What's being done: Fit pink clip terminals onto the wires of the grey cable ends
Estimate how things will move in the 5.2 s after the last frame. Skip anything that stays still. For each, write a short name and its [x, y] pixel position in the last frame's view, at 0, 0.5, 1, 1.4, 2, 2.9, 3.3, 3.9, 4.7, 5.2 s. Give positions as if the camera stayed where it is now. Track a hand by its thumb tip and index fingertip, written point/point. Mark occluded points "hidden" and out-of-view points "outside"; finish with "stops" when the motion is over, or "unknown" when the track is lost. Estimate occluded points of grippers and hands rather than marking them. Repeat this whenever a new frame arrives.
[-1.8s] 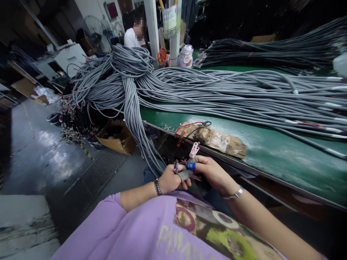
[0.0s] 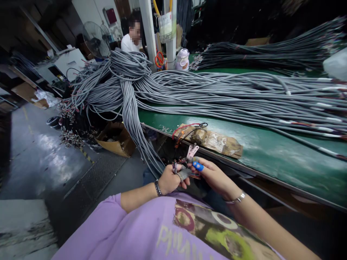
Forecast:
grey cable with exposed wire ends: [175, 168] [176, 168] [173, 166] [174, 170] [168, 165] [172, 160] [172, 161] [172, 162] [171, 166] [173, 164]
left hand: [192, 170]/[188, 179] [194, 172]/[188, 181] [190, 166]/[188, 176] [193, 172]/[188, 180] [183, 163]/[183, 170] [191, 161]/[190, 169] [190, 163]/[189, 171] [190, 161]/[189, 169] [187, 163]/[187, 171] [188, 161]/[187, 168]
right hand: [193, 165]/[188, 166] [192, 160]/[195, 165] [189, 168]/[190, 170] [187, 166]/[190, 170] [188, 167]/[192, 170] [197, 144]/[188, 153] [202, 143]/[189, 153] [198, 144]/[187, 153] [197, 147]/[190, 153] [196, 146]/[189, 153]

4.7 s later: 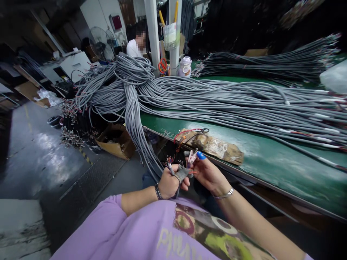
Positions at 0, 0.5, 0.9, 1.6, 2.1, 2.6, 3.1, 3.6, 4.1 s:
grey cable with exposed wire ends: [171, 170] [174, 168] [172, 170] [180, 177] [174, 171] [173, 172] [168, 168] [171, 170] [173, 171]
left hand: [188, 168]/[188, 176] [189, 166]/[188, 173] [187, 168]/[186, 176] [198, 183]/[190, 189] [191, 172]/[188, 180] [190, 173]/[188, 182] [184, 168]/[184, 176] [188, 171]/[187, 179] [189, 174]/[187, 182]
right hand: [198, 152]/[190, 157] [197, 151]/[189, 158] [201, 153]/[192, 160] [185, 175]/[185, 177] [192, 173]/[192, 173] [188, 169]/[191, 173] [188, 173]/[192, 175] [195, 165]/[190, 169] [188, 171]/[189, 173]

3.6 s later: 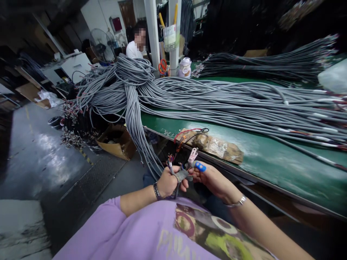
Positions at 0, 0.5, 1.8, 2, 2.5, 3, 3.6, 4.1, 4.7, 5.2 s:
grey cable with exposed wire ends: [171, 169] [173, 170] [174, 161] [175, 162] [173, 165] [172, 163] [171, 166] [174, 167] [173, 170] [183, 174]
left hand: [188, 170]/[188, 179] [190, 173]/[188, 182] [192, 164]/[191, 172] [193, 166]/[191, 174] [191, 168]/[191, 176] [190, 164]/[190, 172] [189, 167]/[190, 175] [190, 164]/[191, 173] [189, 169]/[190, 177] [202, 182]/[194, 189]
right hand: [195, 164]/[191, 168] [189, 170]/[189, 172] [201, 148]/[192, 158] [200, 149]/[192, 156] [198, 150]/[192, 157] [200, 148]/[188, 156] [199, 150]/[190, 156] [197, 151]/[190, 155] [198, 157]/[190, 165] [189, 171]/[187, 173]

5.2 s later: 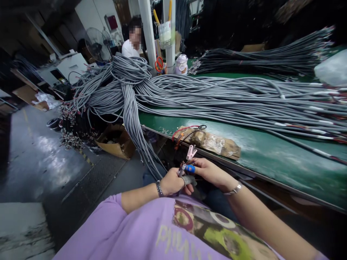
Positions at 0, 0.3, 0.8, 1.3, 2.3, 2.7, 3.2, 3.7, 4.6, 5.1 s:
grey cable with exposed wire ends: [181, 171] [172, 167] [173, 169] [173, 169] [172, 166] [172, 167] [171, 161] [173, 160] [171, 162] [170, 164]
left hand: [200, 179]/[193, 186] [189, 166]/[187, 174] [191, 172]/[188, 177] [190, 172]/[187, 177] [188, 168]/[185, 176] [187, 167]/[186, 175] [189, 163]/[190, 171] [191, 164]/[191, 172] [189, 162]/[189, 170] [188, 164]/[189, 173]
right hand: [187, 168]/[185, 171] [194, 166]/[191, 166] [187, 165]/[188, 169] [184, 167]/[186, 169] [185, 164]/[189, 170] [186, 164]/[191, 170] [195, 151]/[190, 159] [197, 146]/[187, 152] unknown

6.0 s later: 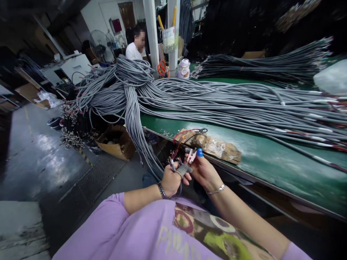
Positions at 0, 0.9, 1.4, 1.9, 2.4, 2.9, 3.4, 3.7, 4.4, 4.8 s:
grey cable with exposed wire ends: [173, 167] [172, 167] [172, 168] [177, 171] [178, 181] [163, 178] [169, 175] [170, 172] [169, 169] [171, 170]
left hand: [189, 164]/[189, 171] [187, 164]/[189, 171] [187, 166]/[188, 173] [189, 182]/[190, 167] [191, 196]/[198, 179] [180, 175]/[182, 171] [184, 174]/[185, 178] [186, 176]/[182, 180] [185, 170]/[181, 178] [187, 171]/[185, 180]
right hand: [199, 149]/[188, 154] [197, 149]/[189, 156] [203, 150]/[191, 157] [194, 172]/[191, 170] [185, 185]/[180, 184] [189, 181]/[191, 177] [182, 182]/[187, 183] [181, 174]/[186, 173] [184, 171]/[187, 174] [187, 171]/[187, 172]

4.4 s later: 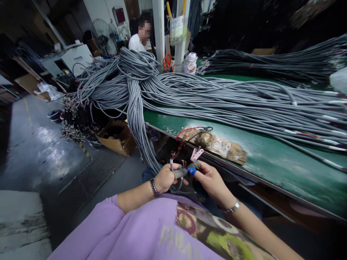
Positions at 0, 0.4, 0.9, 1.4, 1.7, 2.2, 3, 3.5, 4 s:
grey cable with exposed wire ends: [172, 166] [174, 167] [174, 170] [173, 169] [174, 170] [176, 173] [176, 164] [179, 160] [179, 161]
left hand: [188, 168]/[184, 177] [191, 170]/[188, 178] [191, 170]/[190, 182] [189, 170]/[188, 180] [192, 173]/[188, 180] [193, 174]/[188, 181] [195, 170]/[192, 177] [198, 165]/[196, 173] [199, 167]/[194, 174]
right hand: [188, 169]/[191, 172] [191, 169]/[191, 171] [190, 167]/[192, 173] [190, 169]/[193, 174] [189, 169]/[190, 166] [187, 169]/[193, 167] [203, 148]/[191, 155] [202, 147]/[193, 157] [205, 147]/[194, 155]

